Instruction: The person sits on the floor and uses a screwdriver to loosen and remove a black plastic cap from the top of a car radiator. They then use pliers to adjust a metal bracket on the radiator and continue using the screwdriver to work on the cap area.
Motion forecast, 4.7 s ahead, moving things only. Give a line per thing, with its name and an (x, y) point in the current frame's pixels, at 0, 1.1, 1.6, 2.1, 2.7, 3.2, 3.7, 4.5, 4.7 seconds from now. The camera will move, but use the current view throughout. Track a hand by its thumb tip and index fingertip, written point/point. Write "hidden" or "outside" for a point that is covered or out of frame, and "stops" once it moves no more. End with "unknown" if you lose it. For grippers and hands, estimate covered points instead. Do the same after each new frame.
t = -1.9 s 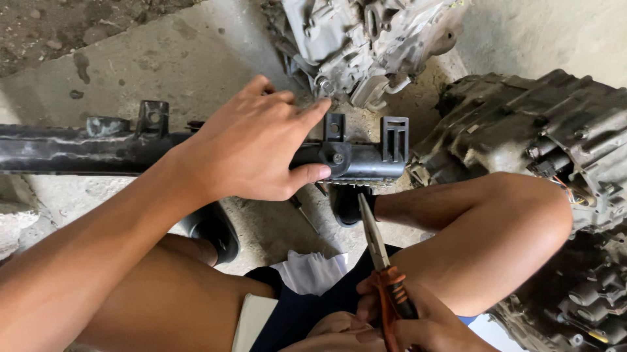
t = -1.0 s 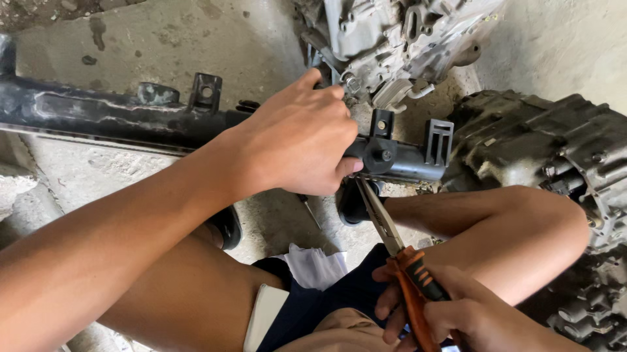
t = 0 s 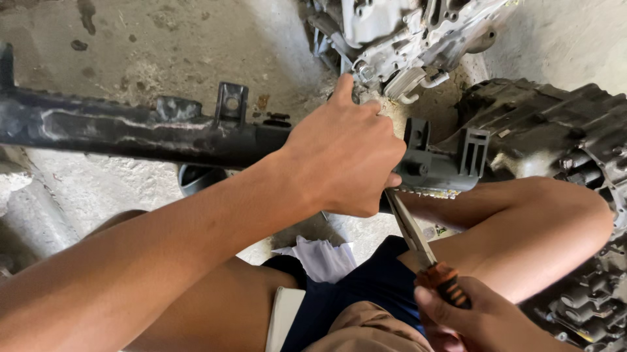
car radiator with black plastic tank: (191, 142) (198, 127) (192, 136) (195, 126) (194, 113) (197, 113) (199, 106) (211, 108) (211, 109)
needle-nose pliers with red-orange and black handles: (435, 274) (297, 208) (293, 219) stops
large combination pliers with orange and black handles: hidden hidden hidden (337, 170) (389, 212) (462, 185) (500, 165) (504, 181) (504, 181)
left hand: (383, 188)/(354, 174) (382, 175)/(352, 149) (377, 185)/(344, 154) (379, 161)/(344, 132) (387, 149)/(371, 98) (380, 181)/(385, 133) (402, 156)/(401, 104) (391, 145)/(366, 99) (396, 151)/(366, 98)
right hand: (421, 293)/(436, 316) (293, 218)/(289, 209) (312, 179)/(333, 160) (322, 182)/(340, 161) (437, 219)/(427, 223) (610, 199)/(520, 199) (598, 177)/(586, 145) (585, 230)/(598, 209) (587, 228)/(603, 210)

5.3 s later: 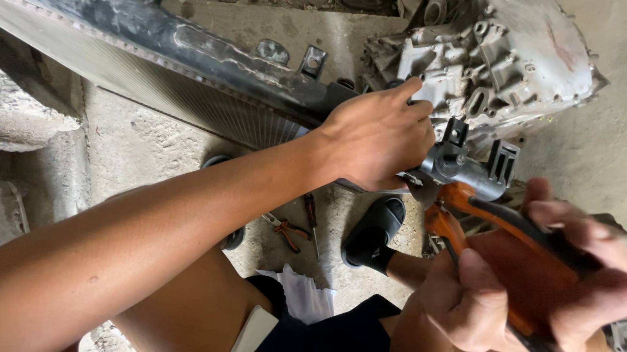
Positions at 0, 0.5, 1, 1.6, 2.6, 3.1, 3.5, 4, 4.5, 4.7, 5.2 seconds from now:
car radiator with black plastic tank: (250, 98) (257, 95) (255, 96) (247, 96) (240, 112) (235, 136) (234, 135) (233, 134) (235, 131) (235, 133) (237, 138)
large combination pliers with orange and black handles: (470, 223) (466, 225) (448, 233) (413, 238) (457, 302) (415, 324) (481, 351) (471, 313) (464, 315) (474, 325) (423, 303)
left hand: (398, 188)/(400, 130) (401, 160)/(422, 133) (400, 150)/(398, 139) (393, 161)/(403, 140) (370, 186)/(402, 146) (357, 206)/(388, 171) (360, 208)/(389, 170) (384, 221)/(372, 167) (374, 191)/(370, 168) (377, 194)/(366, 173) (387, 183)/(373, 175)
right hand: (519, 281)/(544, 276) (515, 254)/(536, 248) (463, 264)/(520, 301) (398, 245)/(418, 267) (461, 314)/(523, 272) (466, 319)/(455, 288) outside outside outside outside outside

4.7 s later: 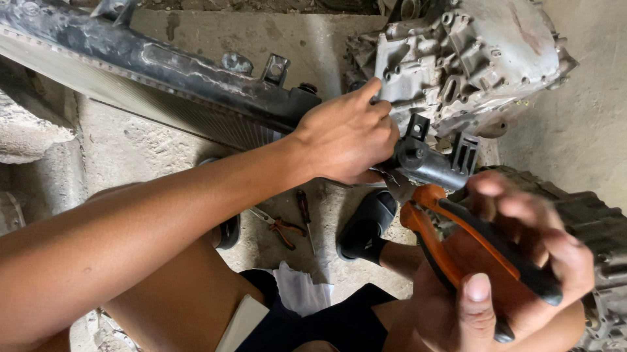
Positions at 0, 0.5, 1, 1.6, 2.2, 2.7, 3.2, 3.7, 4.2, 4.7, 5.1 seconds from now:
car radiator with black plastic tank: (225, 103) (227, 107) (225, 103) (232, 95) (230, 92) (235, 87) (242, 86) (222, 82) (216, 95) (213, 123) (212, 125)
large combination pliers with orange and black handles: (439, 223) (397, 219) (387, 223) (430, 214) (446, 203) (453, 194) (459, 189) (345, 217) (333, 220) (328, 226) (330, 210)
screwdriver with black and red handle: (306, 220) (306, 220) (306, 220) (306, 220) (306, 220) (306, 220) (306, 220) (306, 220) (306, 220) (306, 220) (296, 211)
left hand: (363, 157)/(352, 137) (370, 144)/(358, 138) (370, 132)/(365, 126) (375, 134)/(364, 119) (362, 129)/(360, 117) (387, 152)/(365, 115) (373, 130)/(373, 103) (345, 131)/(390, 92) (345, 157)/(377, 96) (335, 162)/(367, 126) (336, 155)/(368, 127)
right hand: (475, 276)/(507, 255) (375, 273)/(406, 290) (359, 275)/(369, 294) (440, 261)/(503, 267) (476, 260)/(569, 239) (474, 229)/(534, 239) (505, 225)/(565, 224) (354, 203)/(351, 188) (343, 192)/(337, 190) (333, 196)/(349, 191) (292, 210)/(298, 197)

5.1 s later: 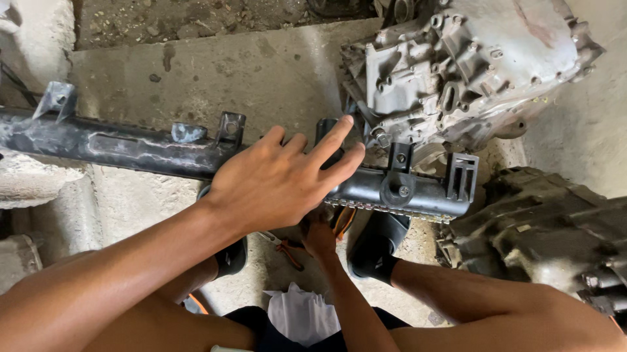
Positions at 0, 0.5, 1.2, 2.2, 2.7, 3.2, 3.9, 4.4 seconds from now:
car radiator with black plastic tank: (186, 160) (183, 155) (180, 147) (160, 149) (159, 154) (163, 155) (169, 128) (173, 123)
screwdriver with black and red handle: (305, 227) (299, 224) (431, 333) (425, 329) (422, 327) (344, 291) (280, 293) (288, 262)
left hand: (322, 177)/(353, 146) (294, 177)/(359, 148) (293, 181)/(299, 142) (276, 190)/(282, 152) (298, 205)/(286, 162) (315, 210)/(285, 166) (325, 176)/(298, 129) (324, 179)/(292, 132)
right hand: (302, 225)/(307, 211) (296, 232)/(306, 217) outside/(521, 313) unknown

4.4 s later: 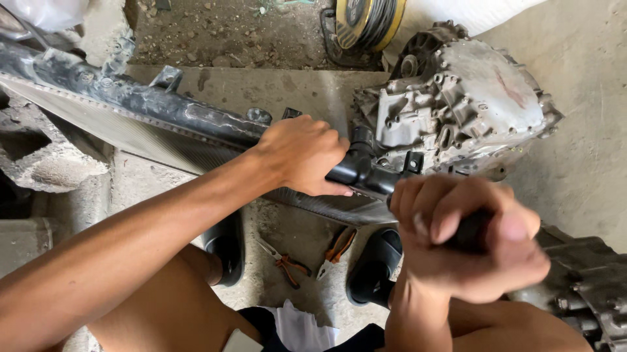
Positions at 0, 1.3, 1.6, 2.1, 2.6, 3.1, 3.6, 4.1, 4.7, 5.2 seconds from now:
screwdriver with black and red handle: (397, 202) (408, 218) (391, 218) (355, 238) (355, 242) (439, 263) (407, 186) (410, 173) (415, 159) (416, 154)
left hand: (344, 198)/(320, 157) (333, 193)/(325, 149) (347, 195)/(321, 151) (343, 202)/(320, 150) (334, 199)/(319, 144) (347, 198)/(320, 149) (338, 199)/(316, 146) (328, 184)/(324, 142) (331, 179)/(325, 131) (333, 177)/(326, 132)
right hand: (526, 222)/(441, 242) (538, 293)/(469, 278) (500, 296)/(439, 277) (314, 302)/(332, 308) (307, 322)/(331, 314) (501, 275)/(415, 263) (557, 161)/(465, 195) (577, 138)/(478, 173) (578, 104)/(490, 151) (581, 97)/(490, 141)

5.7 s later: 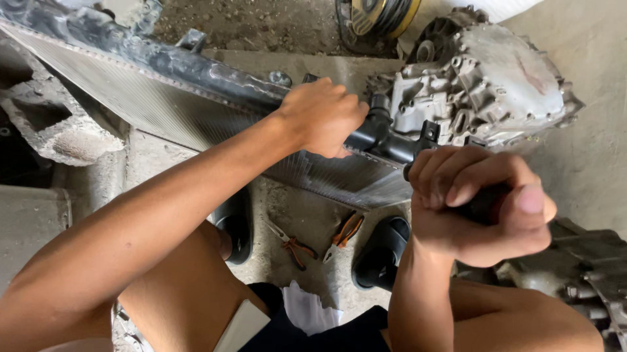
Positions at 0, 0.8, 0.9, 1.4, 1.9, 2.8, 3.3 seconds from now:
screwdriver with black and red handle: (411, 171) (412, 180) (410, 180) (420, 133) (420, 123) (419, 120) (448, 139)
left hand: (345, 155)/(340, 118) (348, 154)/(347, 118) (348, 154)/(346, 118) (348, 152)/(345, 119) (346, 153)/(343, 110) (344, 154)/(347, 108) (336, 170)/(350, 133)
right hand: (551, 194)/(463, 196) (545, 235)/(465, 224) (535, 234)/(459, 225) (589, 96)/(487, 124) (591, 54)/(494, 111) (591, 41)/(499, 103) (582, 55)/(528, 99)

